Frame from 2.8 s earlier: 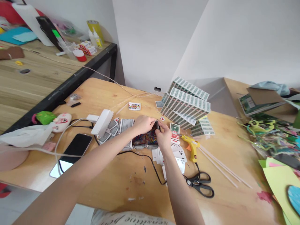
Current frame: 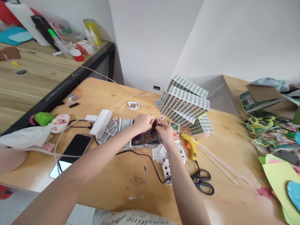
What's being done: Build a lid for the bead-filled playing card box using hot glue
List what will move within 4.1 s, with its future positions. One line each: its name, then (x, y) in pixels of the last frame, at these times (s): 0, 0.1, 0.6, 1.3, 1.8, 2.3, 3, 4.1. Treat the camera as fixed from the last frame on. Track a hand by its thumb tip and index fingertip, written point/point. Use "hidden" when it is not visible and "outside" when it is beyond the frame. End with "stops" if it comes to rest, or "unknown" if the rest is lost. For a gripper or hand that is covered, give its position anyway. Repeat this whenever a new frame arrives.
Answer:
right hand: (157, 127)/(154, 121) (157, 127)/(154, 121) (157, 127)/(154, 121) (157, 127)/(154, 120) (157, 127)/(159, 117) stops

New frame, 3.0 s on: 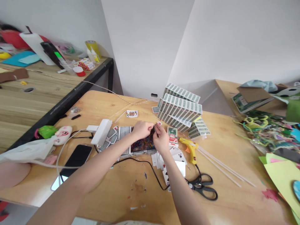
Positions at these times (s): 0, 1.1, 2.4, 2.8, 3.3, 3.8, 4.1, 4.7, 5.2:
left hand: (149, 130)/(148, 132) (149, 130)/(148, 132) (148, 130)/(148, 132) (148, 130)/(148, 132) (148, 130)/(148, 132) (149, 130)/(149, 132) (148, 130)/(149, 132) (149, 130)/(148, 132) (151, 127)/(154, 121)

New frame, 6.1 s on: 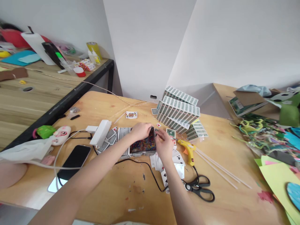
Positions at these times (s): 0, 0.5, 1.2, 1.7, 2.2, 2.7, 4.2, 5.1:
playing card box filled with colorful beads: (137, 143) (138, 142) (138, 142) (138, 140) (137, 140) (137, 141) (137, 143) (133, 135)
left hand: (150, 129)/(152, 128) (151, 127)/(151, 130) (149, 127)/(150, 128) (148, 152)/(150, 151) (149, 152)/(153, 151) (129, 135)/(120, 123) (119, 137)/(119, 130) (115, 152)/(116, 139)
right hand: (158, 136)/(157, 130) (165, 147)/(164, 143) (166, 156)/(164, 151) (161, 154)/(156, 149) (158, 154)/(154, 151) (161, 159)/(158, 154) (129, 139)/(127, 137) (127, 134)/(123, 136)

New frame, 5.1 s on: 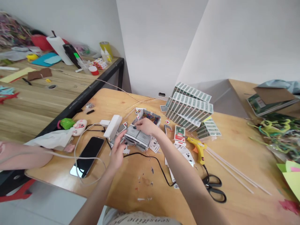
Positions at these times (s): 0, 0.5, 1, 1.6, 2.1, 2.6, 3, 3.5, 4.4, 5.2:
yellow hot glue gun: (199, 147) (199, 147) (199, 147) (200, 146) (200, 146) (206, 146) stops
left hand: (126, 144)/(127, 132) (142, 139)/(144, 127) (148, 141)/(148, 130) (158, 142)/(156, 127) (160, 141)/(163, 140) (156, 135)/(153, 127) (159, 136)/(157, 136) (160, 134)/(158, 134) (160, 134)/(159, 135) (155, 140)/(152, 139)
right hand: (137, 128)/(133, 130) (168, 122)/(164, 121) (192, 150)/(191, 149) (192, 150)/(203, 154) (191, 149)/(201, 152) (182, 146)/(180, 147) (162, 141)/(161, 142) (162, 140)/(161, 141) (174, 137)/(173, 138) (191, 143)/(189, 140)

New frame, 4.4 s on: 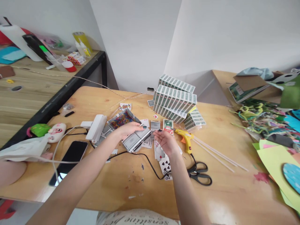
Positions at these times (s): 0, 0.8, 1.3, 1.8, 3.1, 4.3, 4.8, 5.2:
playing card box filled with colorful beads: (130, 129) (130, 129) (131, 130) (130, 130) (131, 126) (131, 126) (133, 123) (134, 123)
yellow hot glue gun: (187, 137) (187, 137) (187, 136) hidden (178, 142) (180, 144) stops
left hand: (147, 131)/(146, 131) (141, 137)/(139, 136) (142, 135)/(136, 137) (137, 131)/(133, 137) (140, 144)/(140, 142) (140, 135)/(140, 135) (149, 125)/(148, 125) (147, 125)/(146, 124)
right hand: (160, 131)/(160, 132) (177, 135)/(176, 132) (181, 142)/(191, 144) unknown

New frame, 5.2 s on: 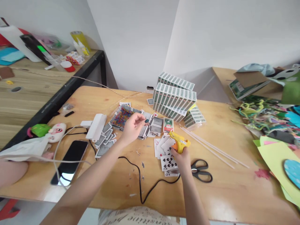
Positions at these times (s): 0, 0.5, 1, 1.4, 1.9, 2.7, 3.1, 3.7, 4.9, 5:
yellow hot glue gun: (180, 141) (180, 140) (174, 140) (173, 141) (167, 140) (167, 139) (167, 138) (168, 136) (168, 132) (168, 132)
left hand: (146, 123)/(145, 123) (141, 126)/(139, 128) (141, 135)/(138, 127) (139, 135)/(136, 131) (141, 129)/(139, 130) (141, 129)/(140, 130) (141, 129)/(140, 128) stops
right hand: (172, 148)/(177, 149) (170, 145)/(176, 147) (166, 145)/(172, 149) (165, 146)/(171, 150) (162, 147)/(166, 149) (163, 148)/(165, 148) (163, 146)/(166, 147) (163, 143)/(166, 144) (165, 139)/(167, 139) (165, 139)/(167, 138)

